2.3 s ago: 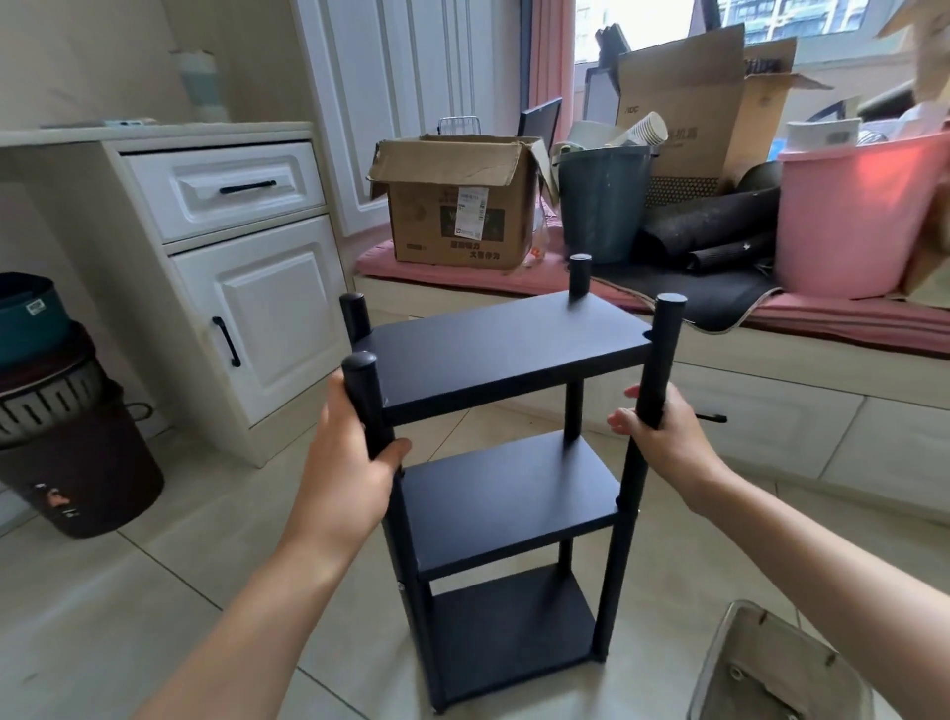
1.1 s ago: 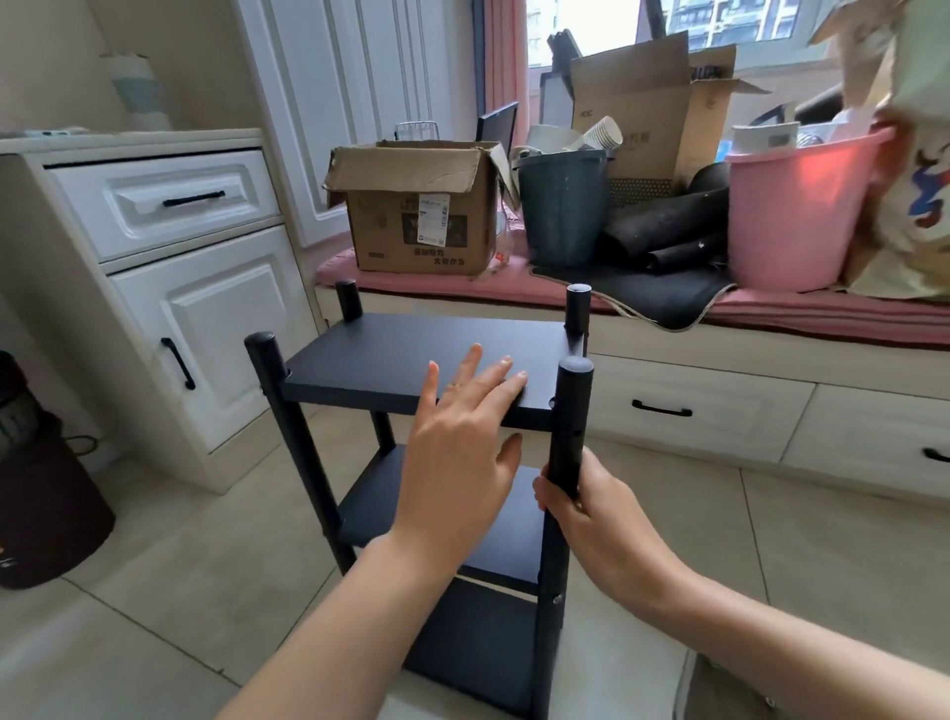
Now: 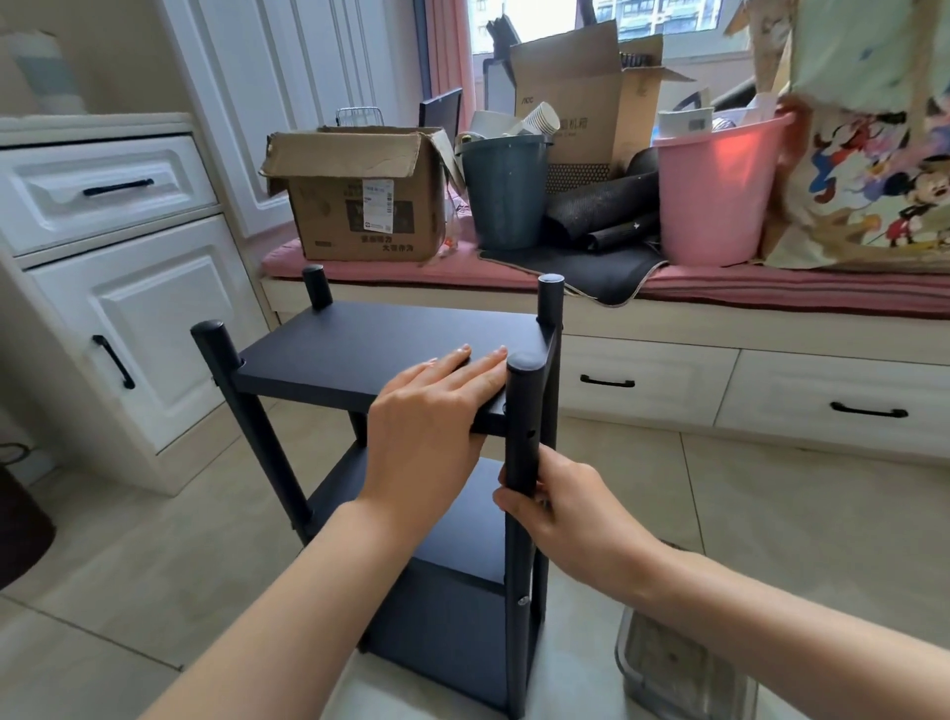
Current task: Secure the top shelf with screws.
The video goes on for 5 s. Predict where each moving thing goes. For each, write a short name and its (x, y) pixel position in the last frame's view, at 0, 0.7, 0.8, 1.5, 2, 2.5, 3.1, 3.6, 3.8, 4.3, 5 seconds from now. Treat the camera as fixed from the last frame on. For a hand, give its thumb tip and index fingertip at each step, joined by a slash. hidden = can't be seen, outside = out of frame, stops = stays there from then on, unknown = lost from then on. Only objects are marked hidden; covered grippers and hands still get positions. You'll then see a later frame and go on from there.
black three-tier shelf rack: (438, 527) (448, 539) (448, 538) (445, 537) (462, 510) (491, 492) (519, 485) (519, 487) (518, 488) (527, 480) (529, 480)
translucent gray plastic bin: (686, 656) (686, 656) (686, 656) (686, 656) (686, 656) (686, 656) (686, 656) (660, 628) (631, 625) (621, 627) (621, 627)
left hand: (483, 400)/(500, 360) (479, 426)/(490, 368) (482, 426)/(491, 367) (515, 435)/(507, 354) (554, 406)/(515, 340) (577, 385)/(534, 331) (584, 379)/(539, 344) (580, 375)/(538, 350) (582, 374)/(539, 346) (580, 373)/(542, 352) (584, 372)/(551, 350)
right hand: (495, 487)/(510, 487) (494, 481)/(502, 474) (492, 478)/(503, 471) (491, 473)/(489, 460) (501, 451)/(513, 440) (580, 467)/(583, 456) (635, 591)/(668, 625) (589, 640)/(611, 611) (561, 649)/(578, 620) (619, 611)/(612, 610) (601, 606)/(587, 591)

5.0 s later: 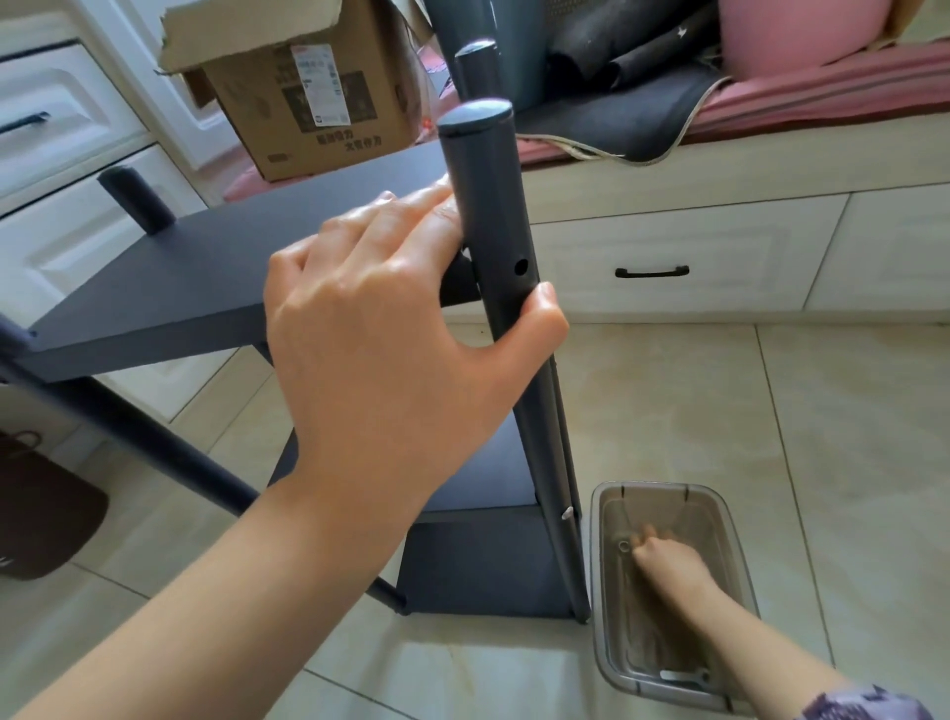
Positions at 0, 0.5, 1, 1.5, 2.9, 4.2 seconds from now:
black three-tier shelf rack: (453, 482) (427, 492) (385, 535) (366, 566) (343, 560) (303, 525)
silver screw: hidden hidden (619, 527) (512, 303) (511, 353) (506, 344)
left hand: (536, 269)/(485, 235) (535, 269)/(480, 231) (537, 311)/(477, 237) (528, 352)/(476, 252) (530, 359)/(461, 232) (560, 387)/(456, 234)
right hand: (650, 553)/(633, 533) (635, 550)/(624, 543) (578, 494)/(622, 516) (571, 275)/(565, 323) (545, 379)/(544, 383) (516, 376)/(529, 375)

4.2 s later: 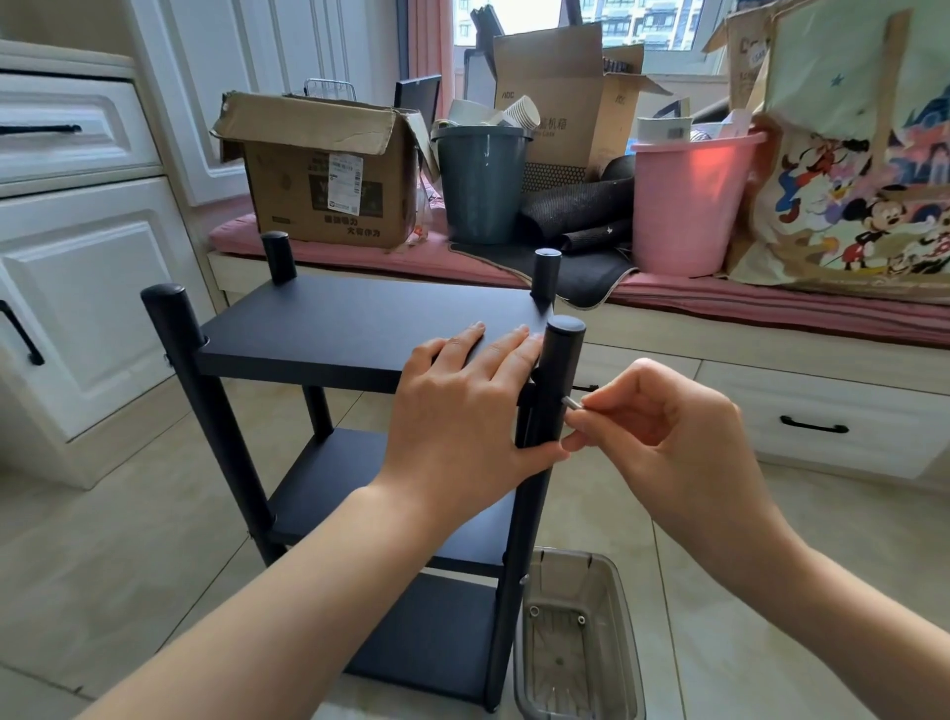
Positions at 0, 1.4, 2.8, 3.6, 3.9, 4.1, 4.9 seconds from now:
black three-tier shelf rack: (393, 505) (353, 498) (376, 478) (375, 478) (372, 476) (371, 477) (385, 479)
left hand: (577, 433)/(523, 342) (496, 371)/(479, 401) (525, 358)/(542, 382) (531, 359)/(560, 385) (530, 356)/(558, 383) (531, 354)/(558, 380) (529, 359)/(545, 374)
right hand: (569, 421)/(586, 418) (558, 410)/(568, 401) (561, 400)/(572, 404) (574, 398)/(576, 400) (576, 394)/(563, 394) (576, 394)/(557, 403) (568, 394)/(569, 348)

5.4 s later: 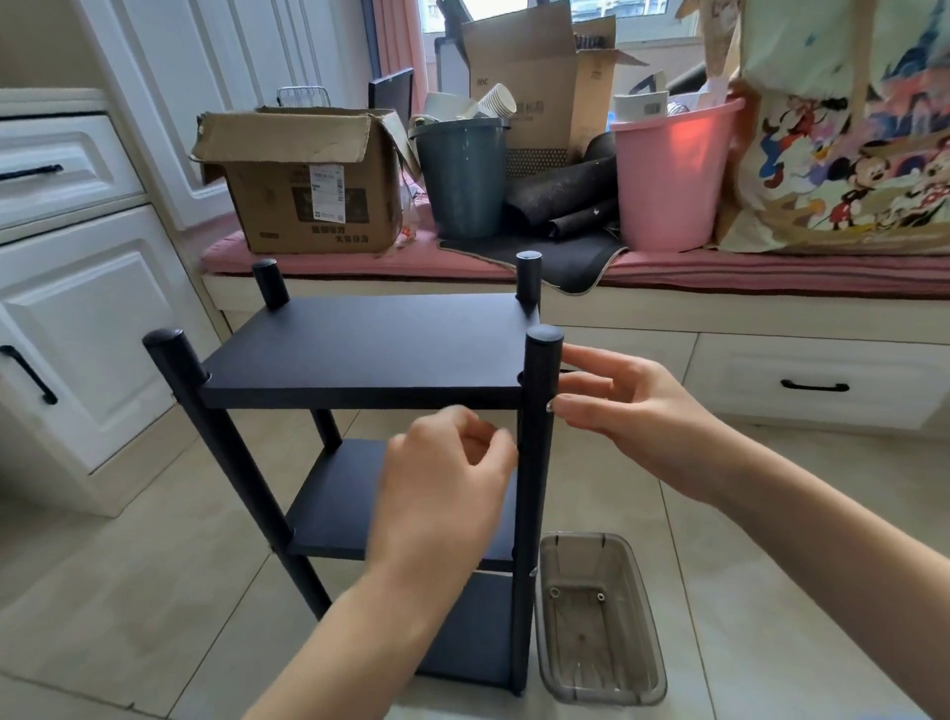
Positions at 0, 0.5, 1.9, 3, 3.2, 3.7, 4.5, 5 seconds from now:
black three-tier shelf rack: (371, 502) (382, 505) (474, 474) (474, 472) (470, 484) (431, 505) (360, 508) (131, 595)
left hand: (507, 424)/(504, 446) (562, 405)/(515, 356) (574, 366)/(545, 343) (594, 363)/(563, 341) (597, 364)/(563, 338) (597, 371)/(559, 339) (455, 313)/(428, 289) outside
right hand: (551, 405)/(534, 345) (555, 402)/(534, 350) (601, 598)/(591, 596) (622, 582)/(615, 578) (608, 557)/(610, 564) (577, 427)/(567, 433) (487, 384)/(484, 398) (200, 414)/(207, 426)

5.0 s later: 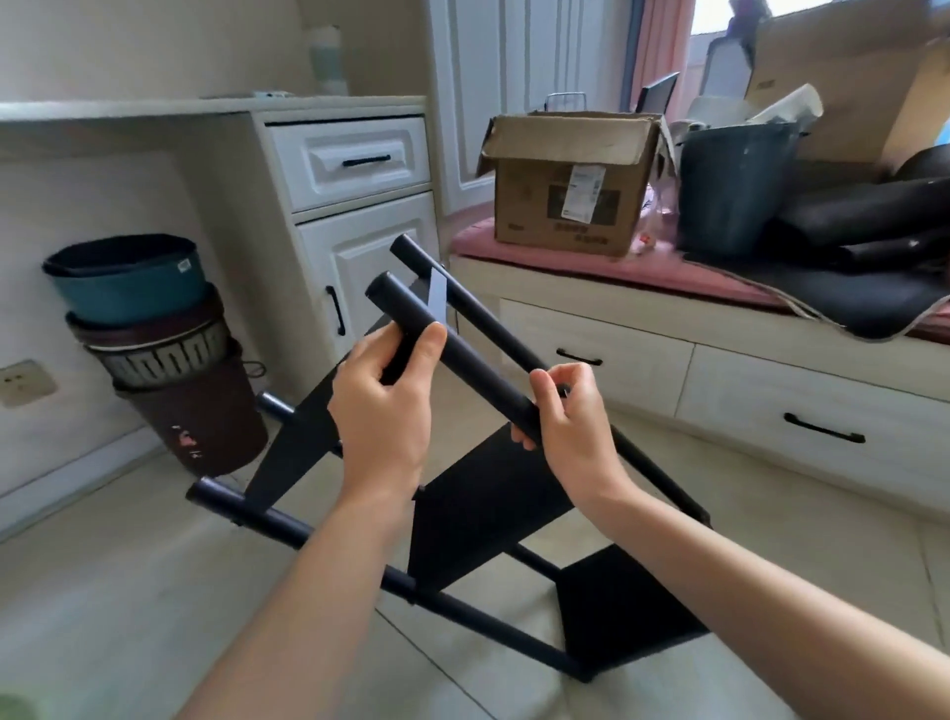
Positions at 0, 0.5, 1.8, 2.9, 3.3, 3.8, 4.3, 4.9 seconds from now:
black three-tier shelf rack: (482, 505) (470, 545) (520, 519) (502, 521) (504, 519) (504, 512) stops
small silver nut: hidden hidden (481, 545) hidden hidden hidden (416, 556) (416, 570)
left hand: (432, 319)/(437, 319) (358, 487)/(360, 487) (393, 615)/(382, 477) (375, 606)/(398, 494) (377, 627)/(406, 501) (377, 621)/(410, 508) (376, 621)/(403, 536) (385, 622)/(397, 540)
right hand: (537, 372)/(539, 384) (455, 453)/(465, 456) (472, 543)/(485, 546) (403, 545)/(415, 555) (412, 535)/(424, 541) (406, 528)/(417, 537) (394, 574)/(396, 573) (387, 606)/(408, 589)

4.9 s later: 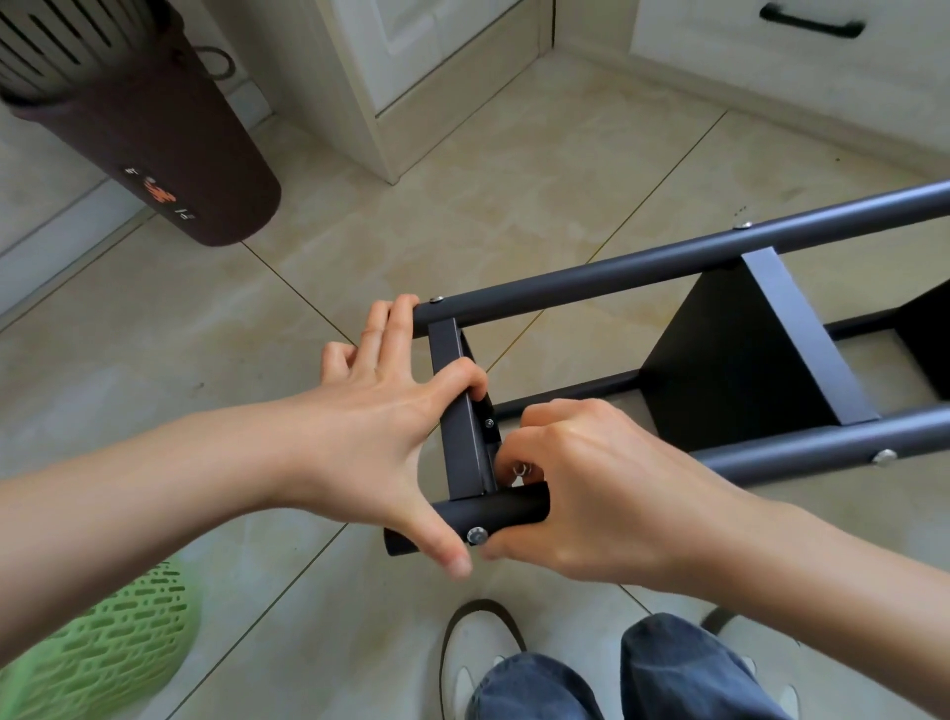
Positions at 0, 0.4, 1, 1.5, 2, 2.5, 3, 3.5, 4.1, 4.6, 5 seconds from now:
black three-tier shelf rack: (750, 364) (755, 364) (750, 349) (731, 333) (725, 318) (727, 309) (730, 310) (729, 309) (734, 304) stops
small silver nut: (521, 471) (523, 456) (529, 444) hidden hidden hidden hidden hidden hidden hidden hidden
left hand: (467, 577)/(476, 391) (491, 560)/(494, 373) (490, 567)/(465, 293) (490, 569)/(468, 293) (491, 571)/(472, 294) (488, 573)/(469, 295) (484, 572)/(470, 296) (483, 577)/(474, 302) (482, 576)/(479, 307) (483, 577)/(480, 305) (486, 572)/(476, 300)
right hand: (470, 548)/(506, 501) (482, 541)/(495, 478) (520, 439)/(499, 422) (489, 458)/(485, 462) (485, 475)/(484, 481) (482, 473)/(479, 474) (480, 478)/(475, 473) (473, 476)/(483, 483) (474, 486)/(489, 494) (488, 479)/(495, 488) (487, 488)/(488, 497)

